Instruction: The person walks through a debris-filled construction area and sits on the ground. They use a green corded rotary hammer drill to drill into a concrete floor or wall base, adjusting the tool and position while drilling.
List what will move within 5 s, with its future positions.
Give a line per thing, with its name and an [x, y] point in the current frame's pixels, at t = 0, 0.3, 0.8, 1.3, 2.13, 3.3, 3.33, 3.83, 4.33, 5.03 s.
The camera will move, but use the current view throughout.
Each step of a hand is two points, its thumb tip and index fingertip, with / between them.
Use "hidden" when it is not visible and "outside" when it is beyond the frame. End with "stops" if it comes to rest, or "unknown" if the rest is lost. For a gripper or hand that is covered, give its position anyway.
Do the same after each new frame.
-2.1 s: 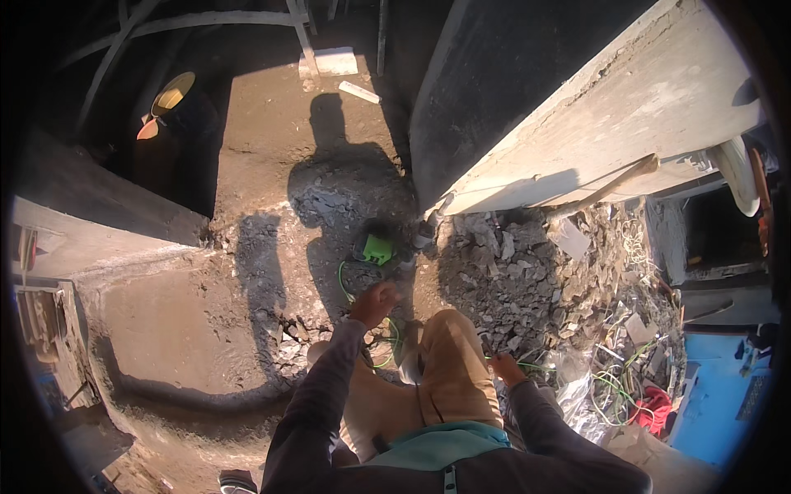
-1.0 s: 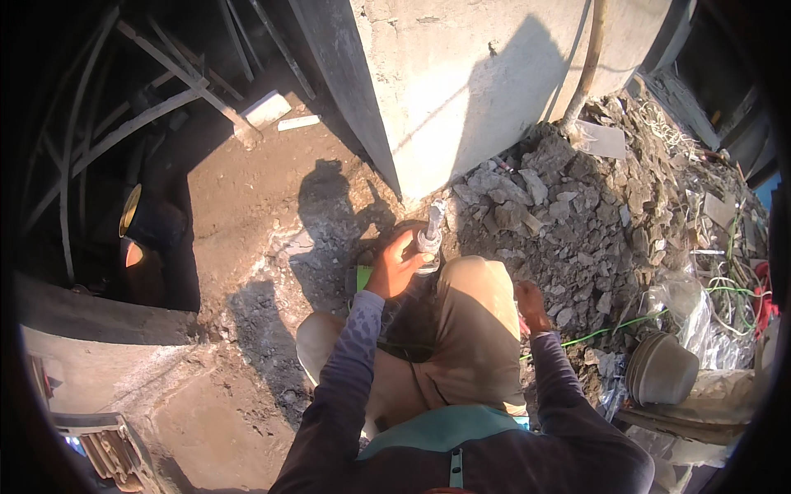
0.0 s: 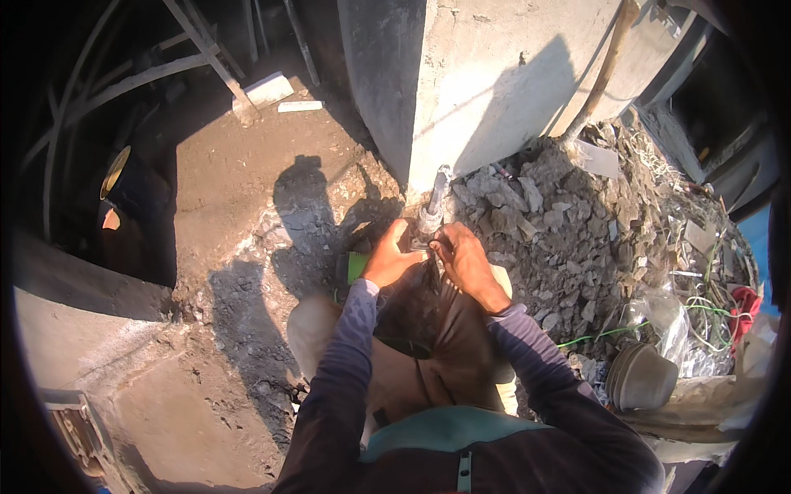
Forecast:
green and black rotary hammer drill: [419, 252] [414, 252] [403, 257] [410, 251] [418, 251] [428, 251] [429, 254] [442, 252] [426, 256] [433, 248]
red-handled pliers: hidden hidden hidden hidden [518, 253] [500, 216] [500, 218] [506, 221] [490, 222] [497, 229]
left hand: [424, 254]/[408, 220] [425, 256]/[415, 223] [417, 265]/[411, 233] [421, 258]/[416, 228] [431, 266]/[412, 234] [441, 265]/[419, 235] [442, 266]/[420, 236] [449, 265]/[429, 233] stops
right hand: [434, 242]/[442, 236] [446, 238]/[448, 232] [434, 241]/[429, 234] [472, 254]/[468, 256] [517, 275]/[510, 261] [489, 254]/[471, 243] [489, 253]/[472, 242] [492, 254]/[481, 235] [473, 258]/[478, 237] [484, 253]/[480, 235]

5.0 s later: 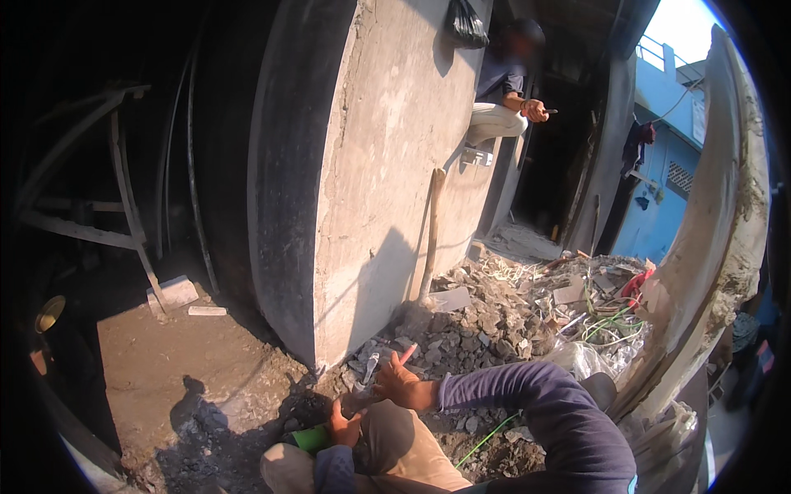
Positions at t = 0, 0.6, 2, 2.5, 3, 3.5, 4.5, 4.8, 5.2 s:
red-handled pliers: [392, 372] [392, 368] [395, 364] [396, 361] [398, 360] [403, 368] [401, 426] [417, 423] [418, 423]
left hand: [366, 410]/[346, 394] [363, 408]/[342, 393] [371, 411]/[348, 395] [368, 407]/[346, 392] [366, 408]/[346, 391] [362, 408]/[340, 395] [374, 418]/[381, 416] [360, 432]/[343, 424] [369, 448]/[340, 437]
right hand: [389, 392]/[381, 381] [394, 384]/[389, 372] [399, 382]/[379, 381] [394, 381]/[376, 377] [405, 378]/[376, 379] [408, 384]/[381, 382] [408, 418]/[395, 423] [419, 422]/[418, 426] [427, 424]/[422, 426]

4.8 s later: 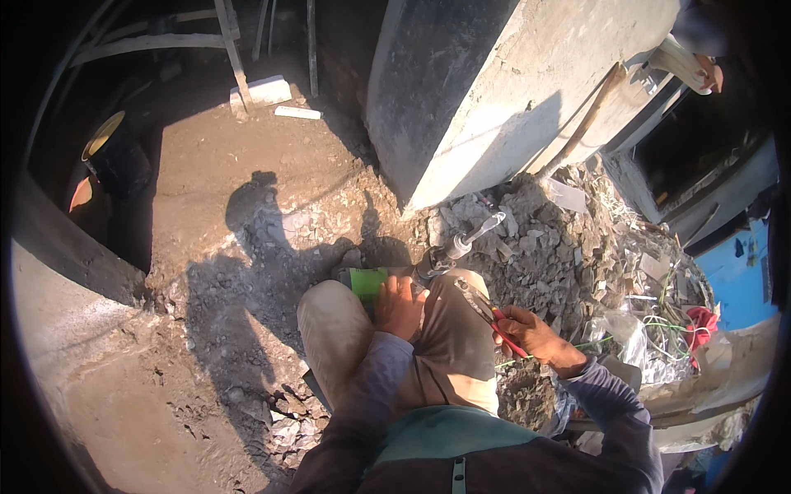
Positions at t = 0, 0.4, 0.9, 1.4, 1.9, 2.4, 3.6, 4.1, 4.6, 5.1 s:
green and black rotary hammer drill: [424, 273] [422, 281] [460, 270] [460, 270] [460, 270] [446, 277] [434, 277] [449, 279] stops
red-handled pliers: [494, 320] [494, 319] [480, 321] [476, 301] [480, 283] [426, 293] [436, 305] [464, 273] [471, 268] [467, 274]
left hand: [425, 297]/[410, 281] [421, 315]/[397, 291] [463, 332]/[464, 304] [431, 303]/[436, 295] [438, 271]/[441, 266] [403, 282]/[409, 281] [413, 296]/[421, 294] [430, 259]/[434, 256] [438, 259]/[443, 255] [437, 264]/[442, 257]
right hand: [499, 321]/[492, 323] [504, 326]/[494, 323] [496, 328]/[482, 323] [511, 311]/[499, 302] [518, 296]/[509, 286] [479, 255]/[480, 251] [465, 281]/[471, 262] [510, 285]/[500, 276] [513, 284]/[504, 274] [503, 287]/[490, 270]

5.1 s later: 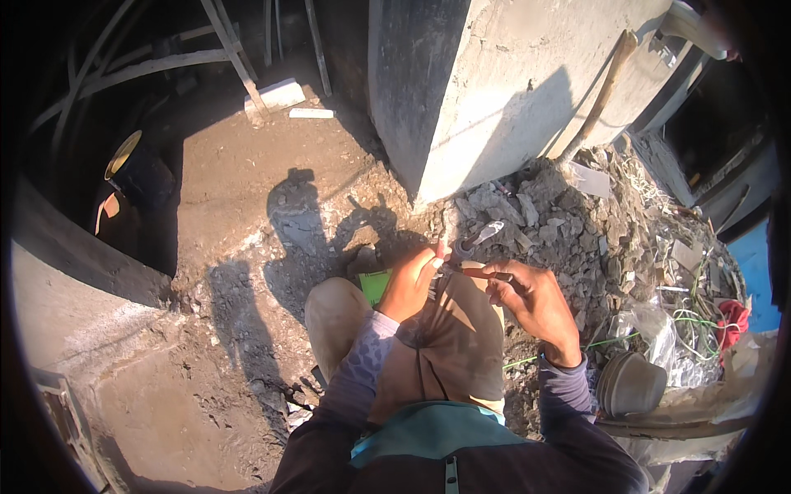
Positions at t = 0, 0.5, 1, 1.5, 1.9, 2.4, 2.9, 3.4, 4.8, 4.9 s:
green and black rotary hammer drill: [441, 270] [441, 270] [441, 270] [441, 270] [434, 274] [419, 286] [400, 307] [413, 306] [431, 291] [428, 291]
red-handled pliers: [466, 270] [442, 263] [459, 268] [490, 353] [494, 338] [496, 325] [491, 321] [493, 302] [486, 243] [484, 240]
left hand: [438, 260]/[445, 252] [427, 265]/[432, 258] [438, 282]/[448, 277] [485, 340]/[500, 318] [437, 301]/[424, 272] [411, 312]/[398, 284] [378, 329]/[381, 298] [400, 327]/[393, 287] [435, 292]/[427, 268] [433, 289]/[426, 268]
right hand: [500, 286]/[486, 268] [478, 275]/[482, 263] [483, 262]/[483, 253] [486, 341]/[464, 331] [492, 349]/[478, 345] [492, 337]/[480, 326] [486, 333]/[476, 322] [512, 316]/[493, 294] [491, 283]/[471, 261] [490, 280]/[470, 259]

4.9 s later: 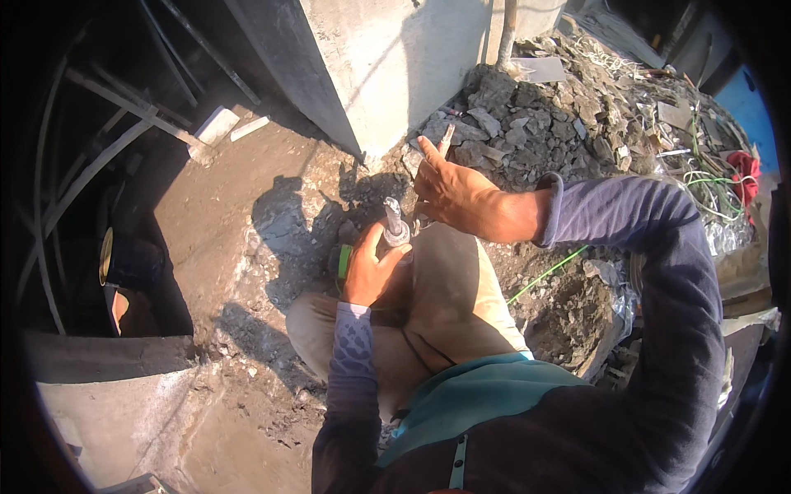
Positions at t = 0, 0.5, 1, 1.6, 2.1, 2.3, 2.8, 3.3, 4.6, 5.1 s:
green and black rotary hammer drill: [388, 251] [389, 251] [390, 246] [393, 251] [396, 265] [397, 262] stops
red-handled pliers: [433, 174] [417, 175] [411, 172] [461, 207] [446, 228] stops
left hand: [404, 244]/[389, 226] [409, 246]/[390, 226] [407, 245]/[390, 226] [405, 247]/[392, 225] [386, 261]/[379, 250] [385, 258]/[381, 250] [387, 259]/[380, 253] [385, 259]/[380, 250] [386, 264]/[378, 255] [384, 262]/[377, 258]
right hand: [456, 212]/[427, 199] [448, 212]/[413, 201] [439, 207]/[407, 200] [484, 217]/[470, 208] [444, 239]/[446, 242] [443, 244]/[439, 239] [445, 250]/[437, 238] [446, 251]/[436, 234] [444, 253]/[434, 240] [443, 248]/[436, 240]

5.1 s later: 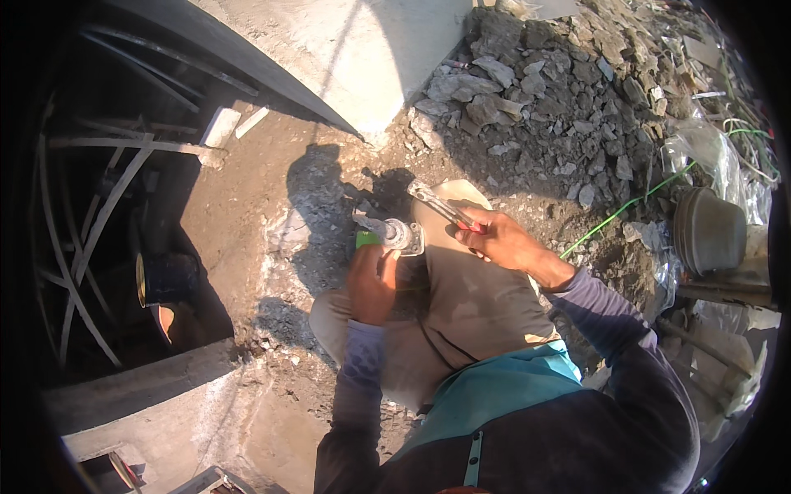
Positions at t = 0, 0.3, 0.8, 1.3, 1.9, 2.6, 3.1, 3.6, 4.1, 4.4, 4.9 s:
red-handled pliers: [455, 215] [455, 213] [453, 214] [486, 255] [446, 208] [428, 203] [435, 207] [435, 190] [425, 188] [391, 164] [447, 175]
left hand: [394, 254]/[386, 250] [393, 254]/[384, 249] [393, 253]/[384, 249] [459, 242]/[476, 247] [439, 217]/[455, 216] [426, 214]/[442, 210] [430, 215]/[446, 210] [431, 214]/[450, 199] [432, 238]/[388, 223] stops
right hand: [456, 234]/[449, 223] [459, 235]/[450, 224] [458, 234]/[450, 224] [491, 259]/[487, 261] [439, 153]/[438, 145] [413, 165]/[410, 162] [432, 198]/[428, 171] [467, 202]/[426, 175] [467, 199]/[422, 176] [429, 188]/[398, 176] [465, 179]/[461, 164]

